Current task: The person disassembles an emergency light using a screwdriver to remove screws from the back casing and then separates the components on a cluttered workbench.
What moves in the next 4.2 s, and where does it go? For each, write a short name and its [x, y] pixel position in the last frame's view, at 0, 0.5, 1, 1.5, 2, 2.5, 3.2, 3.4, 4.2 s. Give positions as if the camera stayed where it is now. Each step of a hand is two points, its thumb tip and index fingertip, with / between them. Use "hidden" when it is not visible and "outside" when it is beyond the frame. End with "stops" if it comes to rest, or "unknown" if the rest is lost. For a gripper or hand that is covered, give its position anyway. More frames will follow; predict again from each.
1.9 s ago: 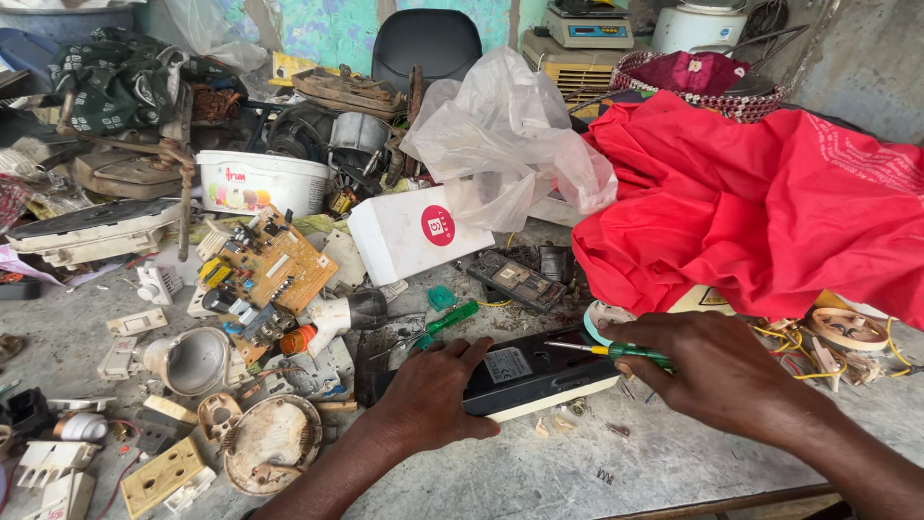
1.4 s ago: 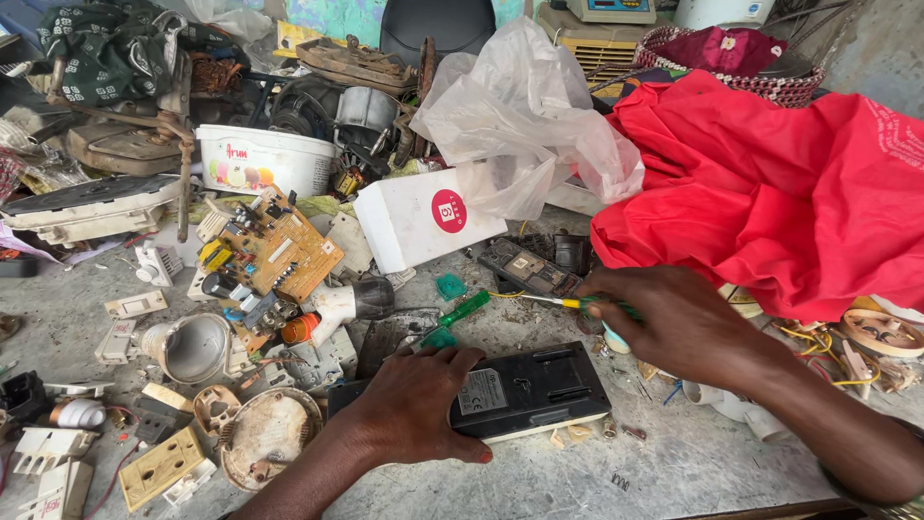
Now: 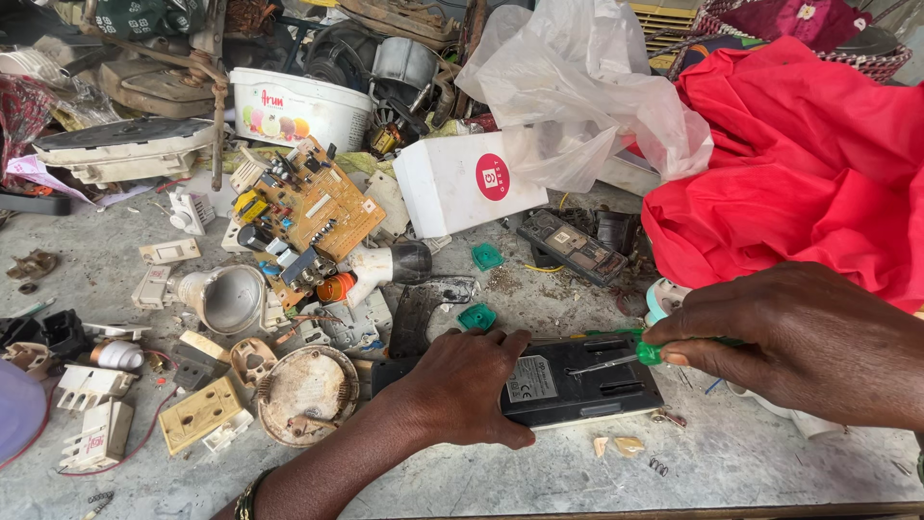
black and white emergency light: [517, 384] [510, 372] [506, 362] [506, 355] [505, 361] [509, 367] [511, 365] [518, 352] [523, 368]
green-handled screwdriver: [650, 354] [591, 383] [588, 363] [596, 380] [608, 371] [616, 331] [633, 296] [653, 342] [649, 307]
left hand: [521, 447]/[514, 341] [524, 430]/[507, 337] [530, 414]/[498, 335] [535, 408]/[504, 326] [528, 413]/[498, 326] [530, 422]/[507, 337] [531, 423]/[517, 327] [531, 412]/[520, 316] [523, 424]/[527, 322]
right hand: [673, 361]/[651, 337] [660, 452]/[611, 381] [646, 410]/[599, 352] [615, 427]/[599, 389] [617, 388]/[620, 372] [620, 349]/[605, 334] [616, 269]/[626, 269] [661, 377]/[640, 342] [656, 313]/[637, 292]

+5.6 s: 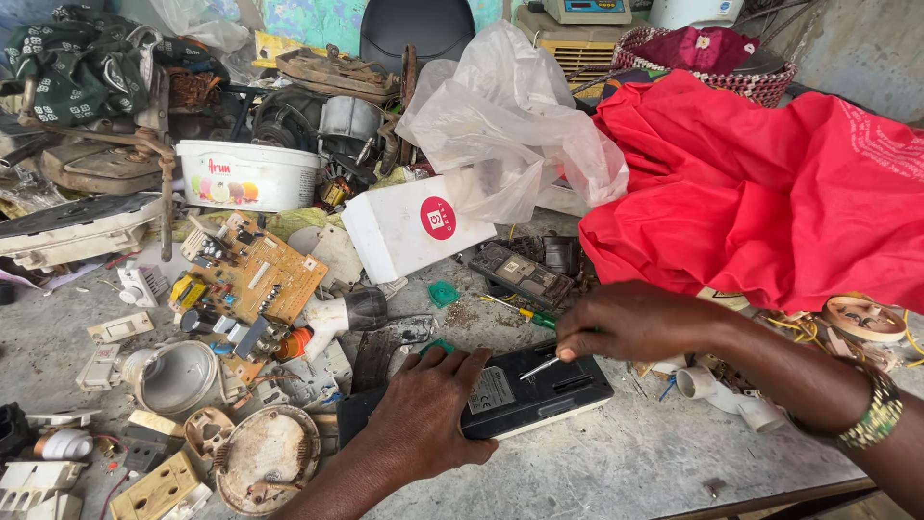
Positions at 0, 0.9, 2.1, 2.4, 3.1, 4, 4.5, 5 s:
black and white emergency light: [476, 397] [473, 397] [458, 387] [459, 384] [457, 387] [468, 396] [477, 422] [483, 412]
green-handled screwdriver: [560, 358] [578, 389] [560, 380] [550, 362] [537, 396] [573, 397] [579, 358] [565, 325]
left hand: [486, 456]/[476, 353] [488, 457]/[480, 352] [483, 434]/[463, 339] [483, 433]/[460, 334] [482, 443]/[454, 345] [481, 445]/[466, 348] [472, 488]/[496, 368] [487, 478]/[494, 362]
right hand: [562, 359]/[572, 355] [588, 407]/[589, 385] [603, 397]/[577, 372] [588, 370]/[560, 354] [551, 434]/[539, 397] [596, 418]/[570, 350] [603, 362]/[575, 352] [564, 349]/[551, 333]

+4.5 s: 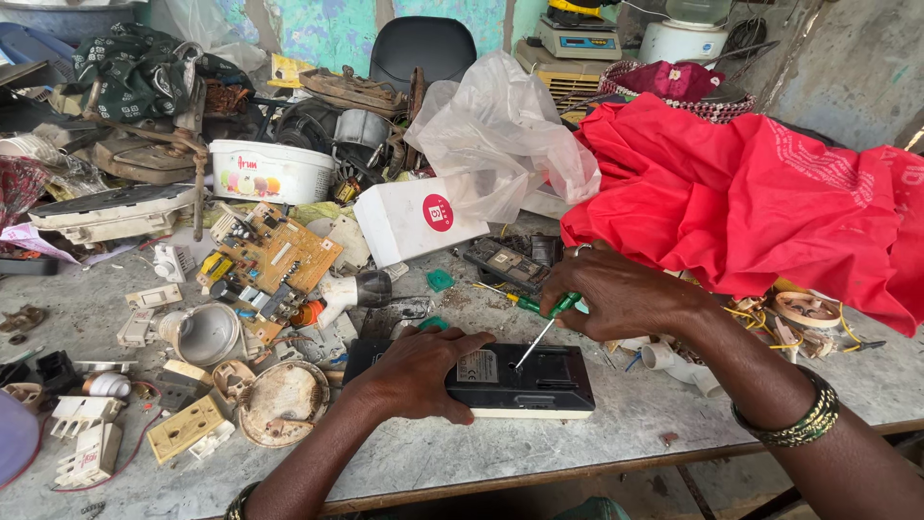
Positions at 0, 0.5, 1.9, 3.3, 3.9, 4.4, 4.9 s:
black and white emergency light: [469, 376] [474, 368] [445, 362] [452, 366] [449, 361] stops
green-handled screwdriver: [553, 318] [547, 300] [538, 329] [514, 291] [499, 320] [520, 290] [498, 293]
left hand: [462, 428]/[487, 333] [475, 419]/[486, 329] [445, 415]/[466, 299] [446, 419]/[461, 304] stops
right hand: [572, 321]/[550, 313] [544, 318]/[535, 309] [530, 334]/[538, 328] [515, 298]/[507, 284] [507, 337]/[500, 332] [519, 305]/[519, 286] [498, 309]/[485, 291]

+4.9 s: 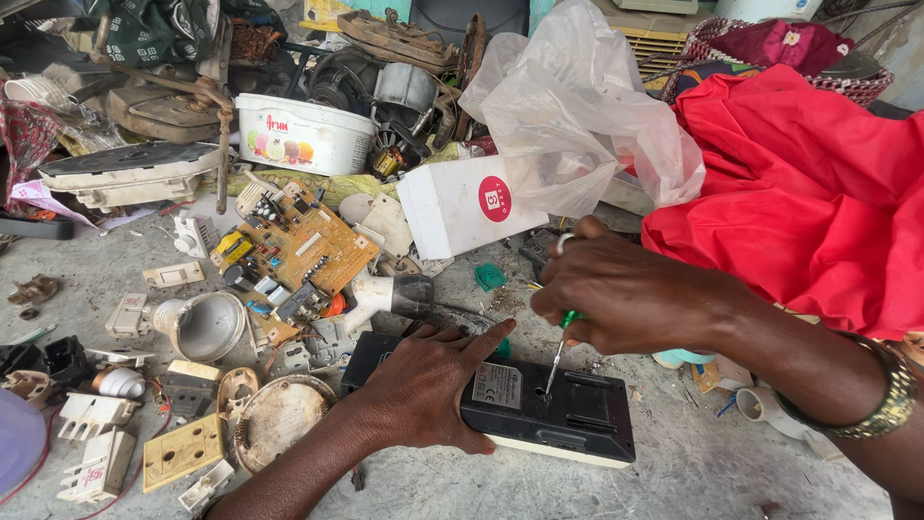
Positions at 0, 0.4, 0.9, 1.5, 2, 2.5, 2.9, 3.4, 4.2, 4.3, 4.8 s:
black and white emergency light: [488, 396] [490, 395] [488, 391] [488, 398] [482, 397] [483, 372] [475, 369] [474, 368] [464, 371] stops
green-handled screwdriver: [564, 326] [565, 321] [594, 339] [607, 380] [610, 378] [669, 368] [674, 411] [651, 410] [602, 399] [602, 403] [599, 416]
left hand: [483, 464]/[506, 318] [484, 463]/[503, 317] [490, 457]/[504, 309] [485, 466]/[502, 317] [488, 462]/[508, 315] [488, 423]/[509, 312] [498, 432]/[492, 315] [496, 428]/[491, 318] [496, 422]/[469, 324] [496, 423]/[465, 322] [488, 416]/[463, 333]
right hand: [564, 348]/[548, 322] [577, 346]/[561, 319] [586, 359]/[594, 345] [603, 385]/[622, 386] [605, 393]/[626, 375] [685, 386]/[677, 343] [682, 431]/[670, 401] [654, 429]/[643, 407] [640, 456]/[607, 399] [635, 459]/[604, 400] [626, 467]/[606, 409]

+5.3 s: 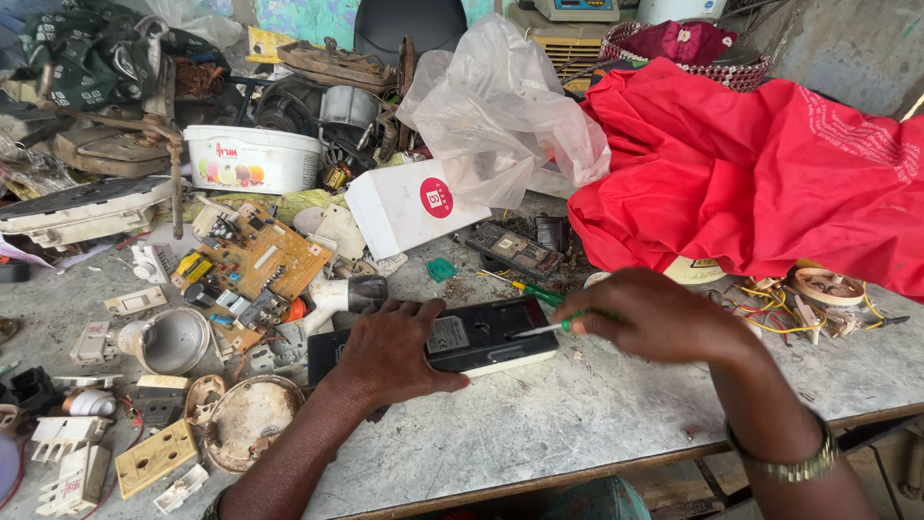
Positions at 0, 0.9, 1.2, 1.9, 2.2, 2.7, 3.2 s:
black and white emergency light: [433, 344] [380, 303] stops
green-handled screwdriver: [566, 324] [446, 428] [456, 410] [464, 351] [464, 353] [471, 378] [478, 375]
left hand: [466, 392]/[436, 311] [432, 314]/[414, 306] [448, 437]/[450, 411] [466, 370]/[457, 349] [466, 368]/[458, 348] [469, 393]/[464, 379] [473, 396]/[467, 383]
right hand: [581, 315]/[567, 310] [504, 385]/[481, 370] [541, 394]/[525, 386] [719, 318]/[713, 307] [721, 315]/[719, 303] [675, 349]/[672, 337] [622, 320]/[620, 304]

